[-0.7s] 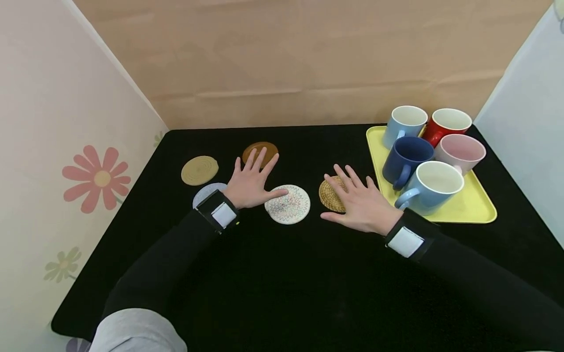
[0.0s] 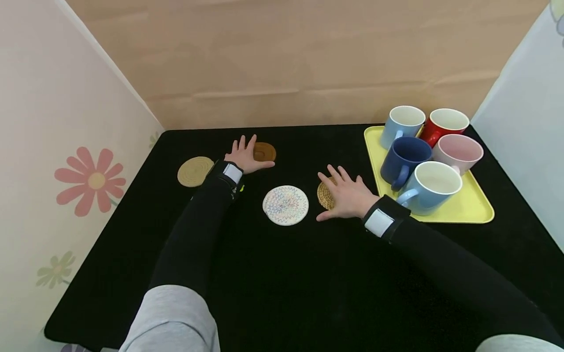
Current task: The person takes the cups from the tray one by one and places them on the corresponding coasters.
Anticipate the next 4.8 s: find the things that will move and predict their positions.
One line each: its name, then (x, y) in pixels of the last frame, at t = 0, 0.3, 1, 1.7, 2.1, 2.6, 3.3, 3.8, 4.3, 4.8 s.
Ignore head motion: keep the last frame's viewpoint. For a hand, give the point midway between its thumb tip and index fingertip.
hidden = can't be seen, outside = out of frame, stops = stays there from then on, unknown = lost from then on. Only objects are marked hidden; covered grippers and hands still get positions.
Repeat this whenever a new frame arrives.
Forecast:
brown wooden coaster: (258, 155) (258, 155) (259, 155) (248, 157) (243, 159) stops
left hand: (266, 148) (269, 149) (269, 151) (257, 155) (251, 157) (251, 157) (287, 183) (303, 205) stops

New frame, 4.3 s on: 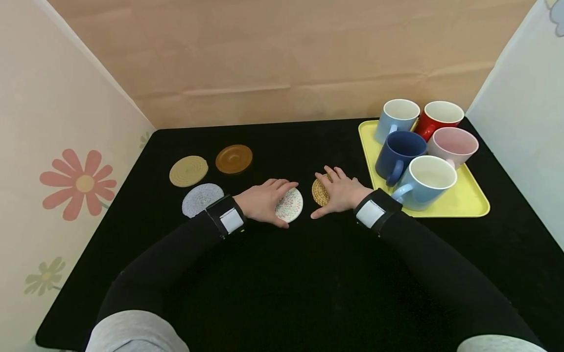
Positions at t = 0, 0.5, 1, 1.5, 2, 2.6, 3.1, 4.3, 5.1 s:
white speckled coaster: (280, 204) (280, 200) (281, 193) (282, 181) (284, 171) (286, 162) stops
left hand: (297, 205) (296, 202) (297, 194) (298, 180) (299, 170) (301, 160) (301, 155) (301, 153) unknown

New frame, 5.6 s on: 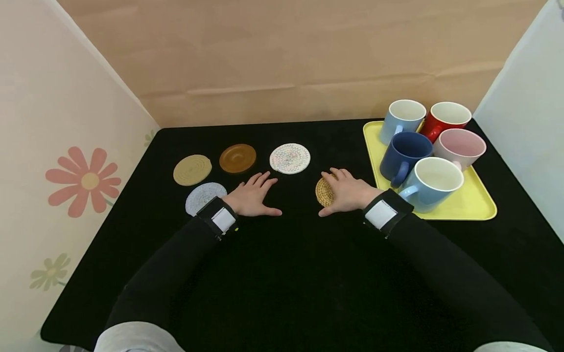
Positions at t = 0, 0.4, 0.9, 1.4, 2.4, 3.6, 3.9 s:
woven rattan coaster: (337, 192) (337, 192) (337, 191) (336, 188) (340, 172) (340, 161) hidden
right hand: (326, 192) (330, 191) (329, 190) (329, 186) (333, 169) (336, 157) unknown

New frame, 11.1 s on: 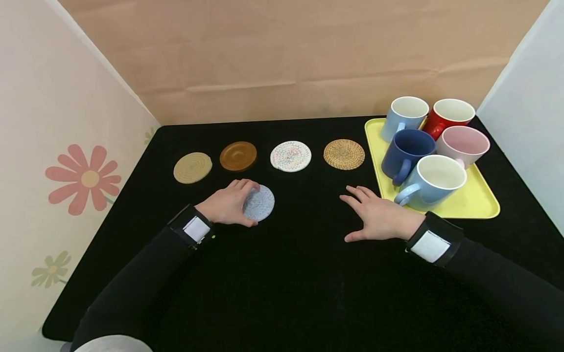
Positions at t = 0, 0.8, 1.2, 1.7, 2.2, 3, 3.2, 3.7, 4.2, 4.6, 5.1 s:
light blue knitted coaster: (253, 202) (252, 204) (252, 204) (252, 204) (252, 204) (258, 203) (263, 203) (274, 202) (282, 200) (287, 201) (289, 199)
left hand: (261, 207) (232, 208) unknown
right hand: (348, 219) (342, 210) (275, 195) (241, 203) (242, 207) (250, 206) (254, 206) (266, 205) (275, 203) (280, 203) (283, 202)

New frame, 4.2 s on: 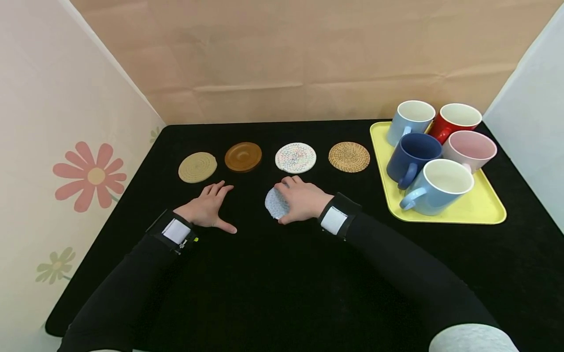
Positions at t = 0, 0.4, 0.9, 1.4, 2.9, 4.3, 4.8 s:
right hand: (279, 204) (285, 204) (287, 203) (288, 203) (317, 198) (328, 204) (329, 204)

